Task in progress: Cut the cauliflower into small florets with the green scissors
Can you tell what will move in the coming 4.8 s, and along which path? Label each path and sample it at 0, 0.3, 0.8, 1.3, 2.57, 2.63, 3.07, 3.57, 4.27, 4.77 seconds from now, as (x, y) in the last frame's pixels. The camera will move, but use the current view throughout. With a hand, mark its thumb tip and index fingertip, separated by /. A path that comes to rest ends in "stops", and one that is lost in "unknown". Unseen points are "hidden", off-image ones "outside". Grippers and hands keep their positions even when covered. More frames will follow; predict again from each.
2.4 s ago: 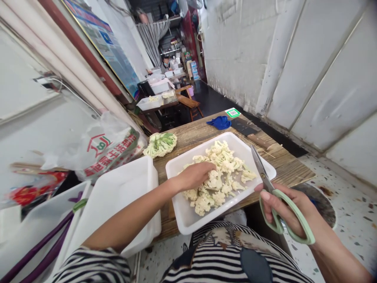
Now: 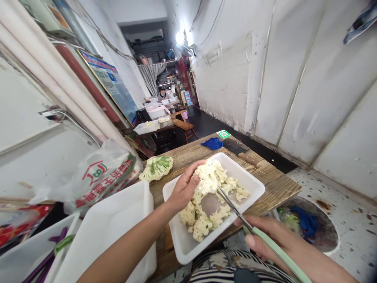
green-handled scissors: (250, 229) (247, 227) (246, 229) (255, 205) (244, 202) (244, 202) (245, 199) (246, 201) (242, 205) (240, 214)
cauliflower piece: (208, 186) (207, 183) (206, 186) (200, 174) (212, 192) (212, 192) (214, 196) (212, 191) stops
right hand: (244, 239)/(233, 237) (236, 234)/(239, 245) (231, 239)/(242, 248) (247, 213)/(243, 212) (242, 211)/(239, 196) (242, 210)/(240, 196) (241, 202)/(244, 196) (244, 205)/(243, 193) (237, 212)/(236, 198) (233, 217)/(241, 219)

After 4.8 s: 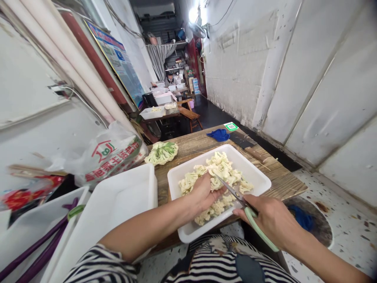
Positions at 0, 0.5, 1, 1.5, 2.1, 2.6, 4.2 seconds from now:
green-handled scissors: (244, 206) (250, 188) (275, 192) (274, 195) (276, 203) (282, 206) (271, 223)
cauliflower piece: (215, 182) (220, 180) (210, 172) (208, 169) hidden hidden hidden
left hand: (217, 174)/(218, 169) (223, 174)/(226, 168) (211, 164)/(213, 166) (213, 164)/(215, 162) (218, 179)/(220, 184) (229, 177)/(228, 180) (211, 171)/(213, 171)
right hand: (237, 208)/(245, 210) (240, 190)/(241, 189) (260, 190)/(262, 194) (265, 191)/(257, 194) (263, 202)/(259, 201) (270, 206)/(265, 206) (262, 219)/(248, 217)

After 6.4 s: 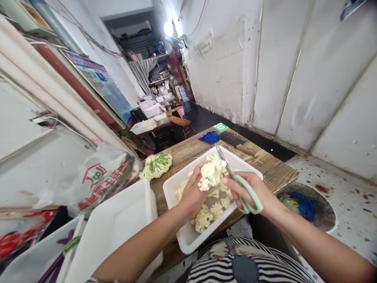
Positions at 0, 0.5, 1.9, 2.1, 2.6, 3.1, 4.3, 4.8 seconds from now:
green-handled scissors: (235, 179) (232, 172) (223, 168) (232, 161) (233, 164) (242, 170) (271, 195) (263, 204)
cauliflower piece: (212, 173) (215, 171) (210, 167) (220, 156) (221, 160) (204, 166) hidden hidden
cauliflower piece: hidden hidden hidden hidden hidden hidden (210, 197) (206, 185)
left hand: (210, 174)/(209, 163) (207, 170)/(208, 158) (207, 173)/(208, 159) (197, 172)/(199, 158) (218, 200)/(215, 177) (198, 172)/(199, 166) (209, 206)/(218, 192) (202, 185)/(206, 180)
right hand: (219, 184)/(233, 191) (220, 173)/(230, 185) (213, 172)/(221, 181) (221, 166)/(230, 174) (220, 171)/(233, 180) (232, 168)/(231, 174) (264, 190)/(253, 194) (255, 202)/(245, 205)

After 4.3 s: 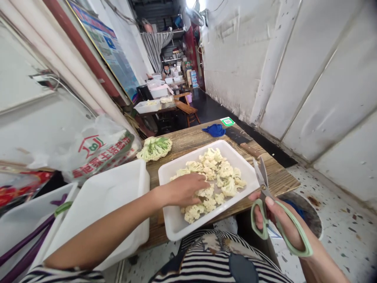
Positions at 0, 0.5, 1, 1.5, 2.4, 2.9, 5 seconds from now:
green-handled scissors: (270, 202) (259, 209) (225, 216) (228, 205) (237, 203) (233, 197) hidden
cauliflower piece: (204, 190) (203, 177) (195, 162) (206, 159) (213, 161) (210, 158) hidden
left hand: (202, 199)/(213, 187) (199, 177)/(203, 173) (194, 169)/(191, 159) (204, 158)/(199, 156) (214, 164)/(208, 159) (210, 159)/(205, 158) (208, 173)/(212, 164)
right hand: (264, 195)/(250, 197) (252, 205)/(239, 205) (219, 219)/(216, 228) (220, 203)/(227, 224) (228, 200)/(235, 220) (225, 193)/(225, 209) unknown

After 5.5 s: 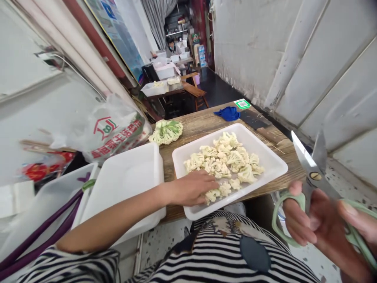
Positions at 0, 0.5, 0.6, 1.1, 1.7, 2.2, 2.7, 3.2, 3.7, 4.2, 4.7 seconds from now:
green-handled scissors: (321, 190) (289, 197) (282, 200) (265, 200) (270, 184) (264, 191) (264, 199) (261, 195) (271, 199) (320, 211) outside
cauliflower piece: (217, 191) (214, 174) (218, 166) (228, 148) (229, 148) (237, 162) (243, 171) (236, 170) (225, 159) hidden hidden
left hand: (211, 206)/(221, 194) (208, 176)/(210, 166) (211, 169)/(211, 159) (227, 162)/(221, 144) (222, 143)/(232, 144) (234, 146)/(245, 154) (245, 158)/(245, 158) (235, 155)/(243, 161) (230, 162)/(227, 156) (242, 160)/(244, 157) (253, 152)/(250, 151)
right hand: (329, 197)/(293, 199) (295, 193)/(269, 201) (284, 195)/(258, 202) (263, 198)/(247, 206) (259, 183)/(262, 171) (255, 190)/(260, 173) (254, 197)/(258, 202) (252, 195)/(257, 195) (261, 197)/(265, 203) (306, 206)/(297, 201) outside/(354, 233)

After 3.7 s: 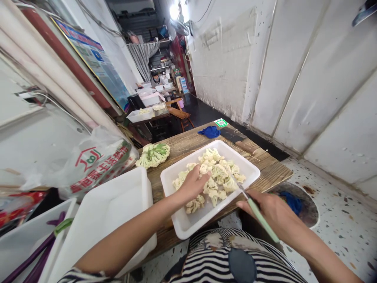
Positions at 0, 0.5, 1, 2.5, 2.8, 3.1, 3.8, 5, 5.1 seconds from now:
green-handled scissors: (249, 200) (288, 203) (344, 222) hidden (238, 208) (234, 179) (219, 159) (242, 186) (241, 186)
cauliflower piece: hidden hidden hidden (194, 169) (196, 171) (199, 170) (204, 163) (202, 157) (202, 157)
left hand: (212, 174)/(210, 169) (223, 170)/(224, 168) (232, 162)/(230, 162) (193, 162)/(198, 167) (193, 161)/(199, 166) (197, 162)/(203, 163) (205, 169)/(207, 163) (199, 161)/(199, 150) (199, 161)/(199, 149)
right hand: (241, 199)/(246, 205) (277, 201)/(272, 199) (332, 214)/(320, 218) unknown

